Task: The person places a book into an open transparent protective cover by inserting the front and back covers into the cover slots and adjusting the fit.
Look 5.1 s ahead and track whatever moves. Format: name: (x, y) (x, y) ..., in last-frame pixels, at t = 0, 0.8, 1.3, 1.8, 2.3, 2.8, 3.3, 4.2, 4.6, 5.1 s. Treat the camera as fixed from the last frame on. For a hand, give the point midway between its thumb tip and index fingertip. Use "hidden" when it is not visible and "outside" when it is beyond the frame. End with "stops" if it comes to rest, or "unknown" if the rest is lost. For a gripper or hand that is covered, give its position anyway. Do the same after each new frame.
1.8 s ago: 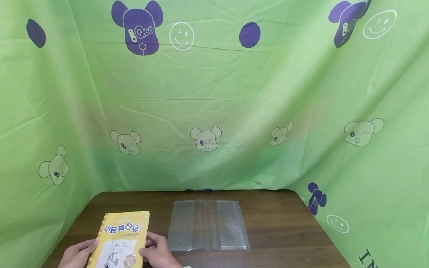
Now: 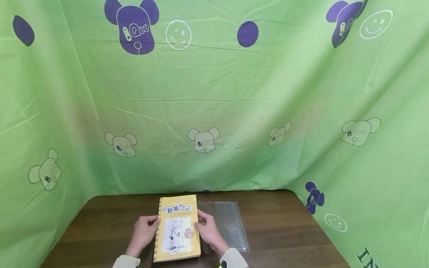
yellow paperback book: (178, 227) (205, 224) (216, 220) (224, 221) (225, 222) (225, 223) (226, 224) (226, 225) (225, 223) (221, 225)
left hand: (162, 220) (191, 218) (203, 216) (211, 219) (212, 219) (212, 222) (213, 225) (214, 226) (198, 225) (191, 233)
right hand: (198, 218) (223, 216) (234, 214) (241, 215) (242, 217) (242, 219) (243, 220) (242, 220) (235, 210) (214, 213)

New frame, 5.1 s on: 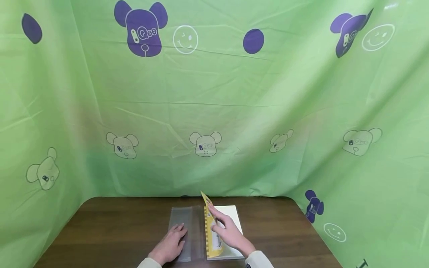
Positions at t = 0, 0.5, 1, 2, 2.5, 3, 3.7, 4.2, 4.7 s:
transparent plastic book cover: (197, 232) (197, 232) (197, 232) (185, 230) stops
right hand: (214, 218) (196, 232) (195, 235) (200, 237) unknown

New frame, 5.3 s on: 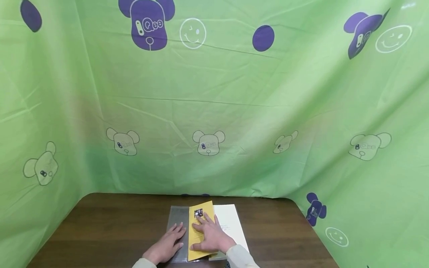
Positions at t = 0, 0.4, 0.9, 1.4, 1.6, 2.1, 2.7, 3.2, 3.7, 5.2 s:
yellow paperback book: (217, 231) (216, 230) (215, 229) (215, 229) (214, 230) (212, 229) (210, 229) (210, 230) (209, 230) (204, 231)
transparent plastic book cover: (182, 232) (181, 232) (181, 232) (180, 232) (178, 231) (176, 226) (175, 223) (174, 221) (173, 221) (170, 221)
right hand: (194, 239) (194, 239) (195, 238) (194, 237) (192, 237) (193, 232) (204, 224) (209, 230) (207, 231) (200, 234)

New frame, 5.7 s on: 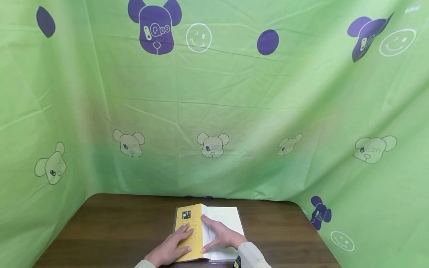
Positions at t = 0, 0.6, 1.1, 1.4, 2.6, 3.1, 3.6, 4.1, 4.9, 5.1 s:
yellow paperback book: (208, 232) (208, 232) (208, 232) (208, 232) (208, 232) (210, 232) (208, 231) (201, 230) stops
right hand: (205, 235) (204, 238) (206, 236) (215, 238) (241, 236) (243, 230) (237, 217) (215, 221) (211, 224) (210, 224)

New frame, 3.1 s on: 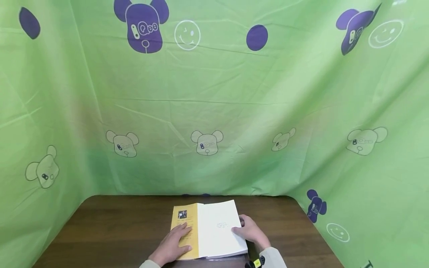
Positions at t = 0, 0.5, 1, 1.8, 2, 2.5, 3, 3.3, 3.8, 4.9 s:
yellow paperback book: (206, 229) (205, 228) (197, 228) (196, 228) (195, 228) (195, 226) (194, 225) (193, 226) (192, 225) (190, 228)
left hand: (196, 241) (195, 242) (193, 243) (185, 209) (182, 208) (181, 207) (178, 206) (175, 206) (175, 206) (175, 216)
right hand: (240, 226) (233, 213) (211, 219) (207, 221) (206, 221) (209, 219) (208, 217) (208, 217) (208, 220) (212, 218)

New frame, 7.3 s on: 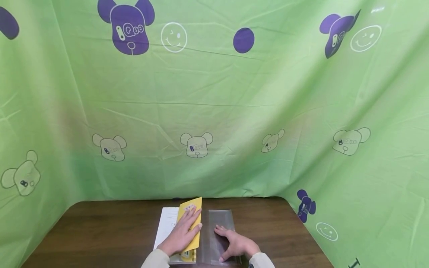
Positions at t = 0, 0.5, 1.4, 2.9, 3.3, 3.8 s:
left hand: (204, 218) (204, 224) (206, 236) (211, 239) (211, 240) (208, 241)

